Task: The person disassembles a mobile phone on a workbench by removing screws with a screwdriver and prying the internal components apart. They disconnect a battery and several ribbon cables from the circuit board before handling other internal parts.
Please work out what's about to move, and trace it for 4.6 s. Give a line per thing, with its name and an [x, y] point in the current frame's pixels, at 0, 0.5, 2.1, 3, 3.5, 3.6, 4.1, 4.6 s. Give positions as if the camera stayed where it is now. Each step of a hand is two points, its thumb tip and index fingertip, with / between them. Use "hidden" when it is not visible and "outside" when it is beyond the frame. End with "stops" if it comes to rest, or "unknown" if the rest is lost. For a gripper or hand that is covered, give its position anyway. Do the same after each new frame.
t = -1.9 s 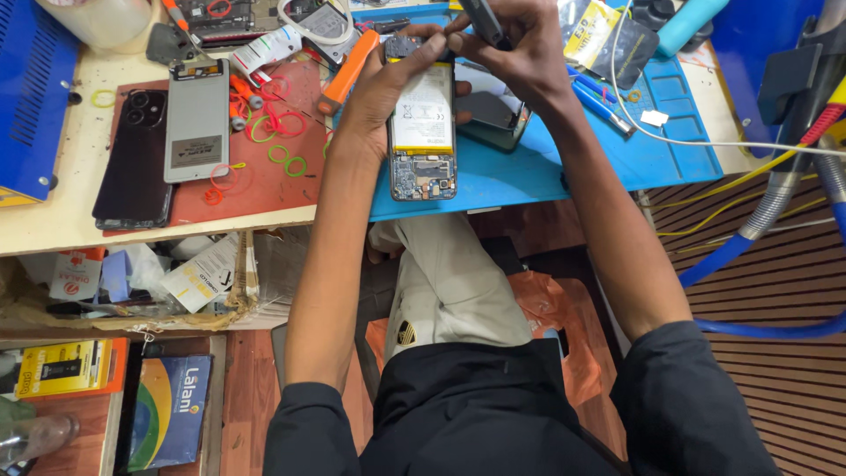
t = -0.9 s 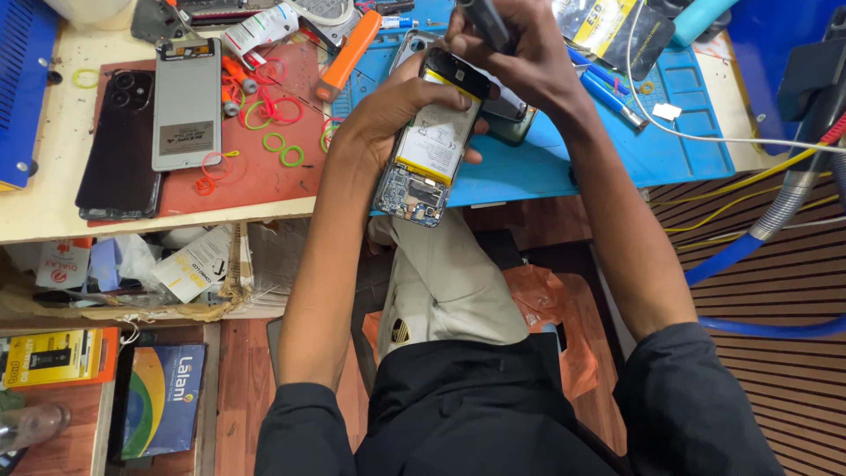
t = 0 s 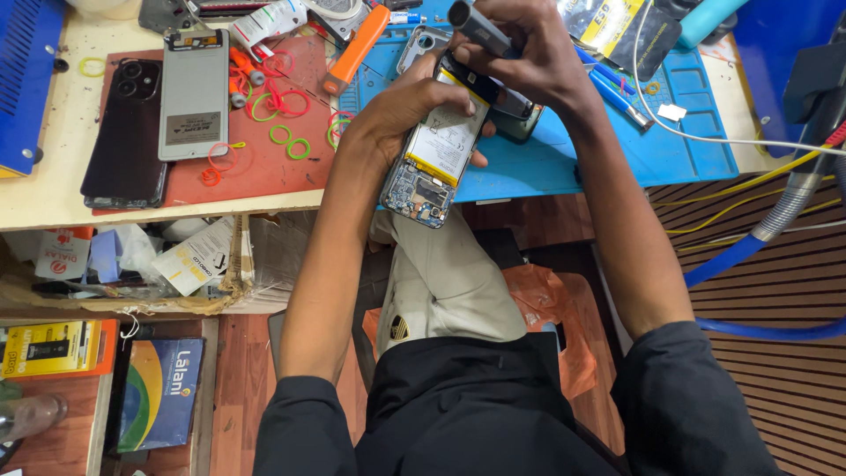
dark gray screwdriver: [481, 30] [489, 23] hidden [504, 16] [513, 14] [513, 11] [520, 10] [520, 8]
left hand: [468, 103]/[479, 44] [472, 104]/[481, 55] [457, 85]/[445, 60] [461, 97]/[461, 55] [463, 96]/[462, 55] stops
right hand: [463, 58]/[465, 47] [478, 68]/[477, 55] unknown

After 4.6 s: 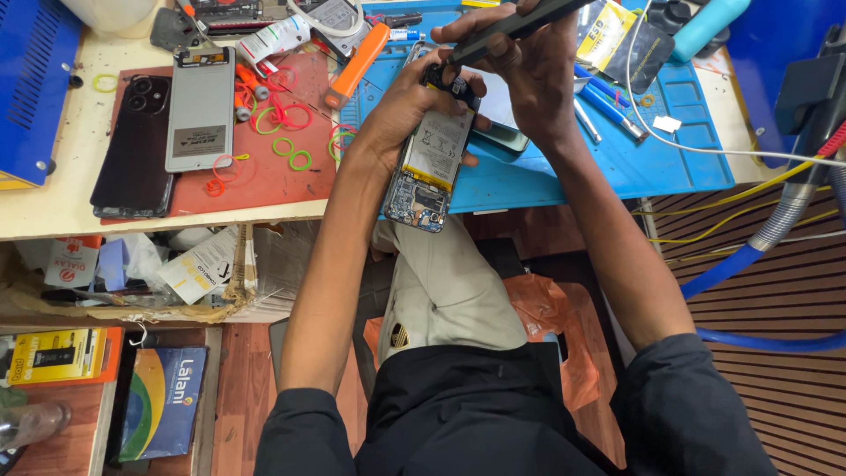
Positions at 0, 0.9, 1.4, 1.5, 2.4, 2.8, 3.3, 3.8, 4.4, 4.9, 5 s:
opened smartphone with exposed battery: [435, 148] [435, 148] [436, 150] [435, 148] [431, 148] [415, 114] [334, 106] [310, 111] [295, 118] stops
dark gray screwdriver: [516, 24] [515, 31] [526, 24] [527, 21] [504, 61] [501, 27] [470, 34] [454, 73] [369, 53] [371, 52] [375, 58]
phone back cover with dark case: [496, 106] [496, 106] [496, 106] [496, 106] [496, 106] [496, 106] [453, 94] [475, 109] [506, 110] stops
orange utility knife: [357, 63] [357, 63] [357, 63] [357, 63] [357, 63] [357, 63] [375, 44] [330, 57] stops
left hand: [461, 108]/[466, 65] [461, 109]/[474, 65] [462, 111]/[476, 68] [460, 110]/[476, 67] [449, 100]/[465, 67] [399, 56]/[405, 30] [329, 45]/[364, 49] [307, 52]/[330, 58] [284, 65]/[298, 32] [274, 69]/[285, 34] [276, 67]/[290, 38]
right hand: [501, 45]/[513, 4] [499, 57]/[508, 26] [490, 50]/[506, 22] [491, 48]/[504, 17] [492, 59]/[498, 35] [491, 51]/[496, 29] [460, 58]/[474, 25] [445, 121]/[468, 50] [384, 71]/[376, 47] [391, 73]/[383, 55] [395, 82]/[389, 62]

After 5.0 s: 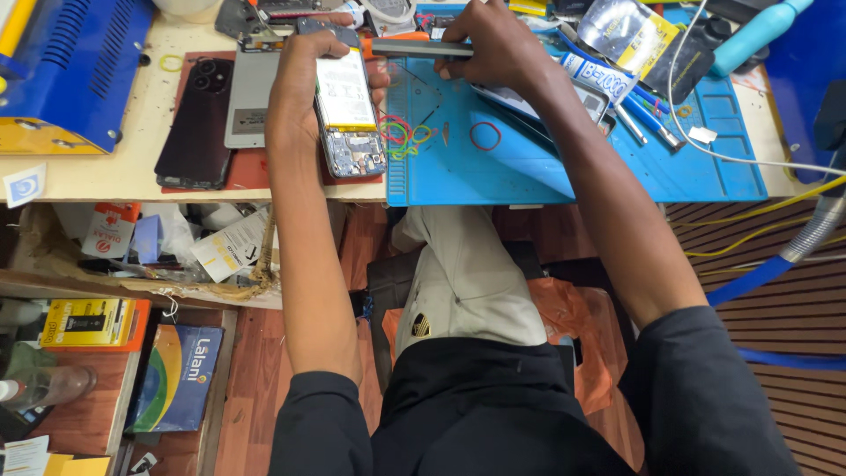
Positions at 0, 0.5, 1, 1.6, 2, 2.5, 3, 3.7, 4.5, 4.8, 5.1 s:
opened smartphone with exposed battery: [344, 100] [348, 113] [469, 87] [495, 91] [498, 91] [498, 93] [500, 94] [494, 102] stops
dark gray screwdriver: [430, 49] [423, 65] [564, 1] [562, 22] [557, 23] [523, 13] [572, 10] [566, 16] [591, 22] [582, 15] [578, 19]
left hand: [339, 51]/[352, 24] [349, 64]/[375, 59] [490, 45]/outside [522, 56]/[518, 3] [523, 60]/[515, 3] [520, 59]/[511, 6] [521, 65]/[524, 6] [514, 58]/[523, 18] [509, 66]/[518, 17] stops
right hand: [447, 74]/[443, 54] [447, 82]/[454, 54] [542, 3]/outside [534, 24]/[543, 16] [532, 30]/[545, 18] [534, 33]/[553, 16] [536, 37]/[536, 28] [536, 45]/[535, 38] outside outside [598, 2]/outside

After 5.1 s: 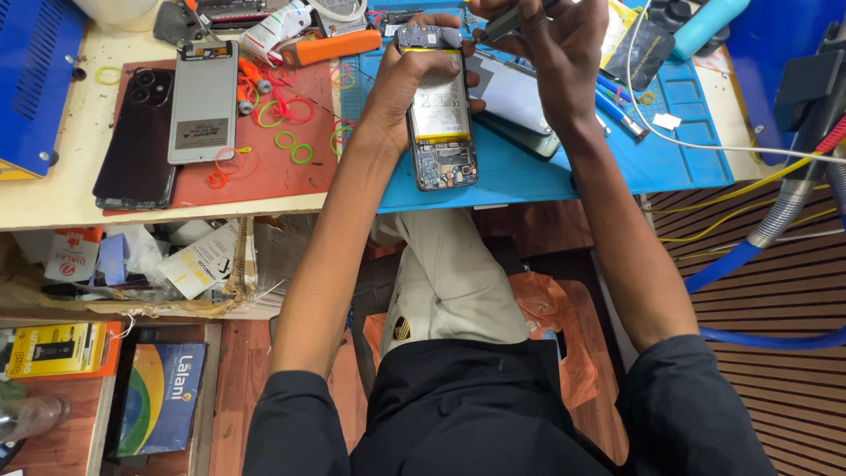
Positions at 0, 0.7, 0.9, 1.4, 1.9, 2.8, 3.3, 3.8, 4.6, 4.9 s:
dark gray screwdriver: [512, 19] [547, 21] [525, 25] [522, 15] [518, 19] [501, 25] [502, 26] [501, 25] [504, 25] [510, 20]
right hand: [527, 1]/outside outside/[526, 11] [541, 6]/[532, 7] outside outside [514, 12]/[511, 9] [509, 18]/[516, 6] [506, 22]/[515, 5] [505, 21]/[516, 11] [507, 17]/[522, 1]

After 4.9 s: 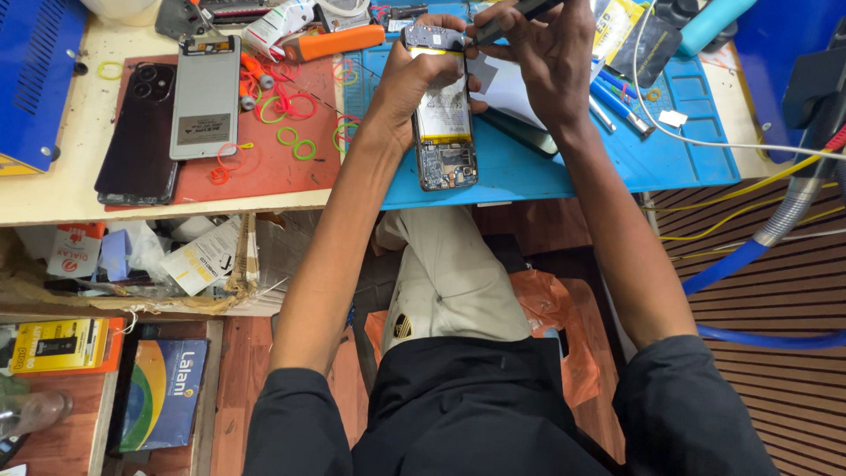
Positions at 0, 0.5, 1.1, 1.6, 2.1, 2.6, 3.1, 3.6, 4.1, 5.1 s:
opened smartphone with exposed battery: [442, 107] [440, 112] [441, 111] [440, 111] [440, 112] [439, 110] [425, 78] [343, 55] [312, 52] [338, 29]
dark gray screwdriver: [512, 19] [520, 16] [517, 15] [514, 15] [511, 17] [499, 20] [489, 25] [480, 29] [497, 42] hidden
phone back cover with dark case: [506, 94] [506, 94] [506, 94] [506, 94] [506, 94] [506, 94] [506, 94] [483, 86] [530, 88] [539, 93]
left hand: [457, 69]/[461, 28] [454, 73]/[460, 29] [456, 73]/[462, 30] [455, 72]/[462, 31] [454, 72]/[463, 32] [453, 61]/[460, 29] [399, 10]/[430, 15] [280, 9]/[301, 5] [245, 0]/outside [209, 24]/outside
right hand: [508, 16]/outside [505, 19]/outside [501, 15]/[523, 2] [504, 18]/outside [506, 23]/outside [502, 19]/[508, 7] outside/[567, 25] [445, 98]/[489, 26] [494, 97]/[527, 32] [438, 17]/[459, 31]

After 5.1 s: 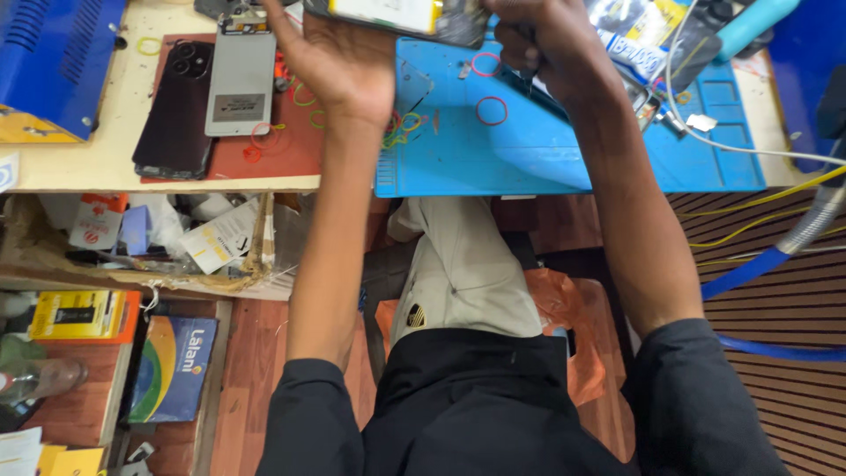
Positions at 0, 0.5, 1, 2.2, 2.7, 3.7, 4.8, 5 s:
opened smartphone with exposed battery: [394, 13] [391, 81] [352, 78] [463, 80] [463, 71] [482, 52] [483, 75] [483, 76]
dark gray screwdriver: hidden hidden [415, 22] outside [545, 12] hidden outside outside
left hand: [273, 2]/outside [401, 21]/[424, 5] [354, 25]/outside [450, 20]/outside [461, 24]/outside outside [477, 32]/outside [476, 30]/outside
right hand: [496, 5]/[516, 20] [462, 1]/[466, 21] [432, 48]/[437, 30] outside [536, 20]/[544, 14] unknown

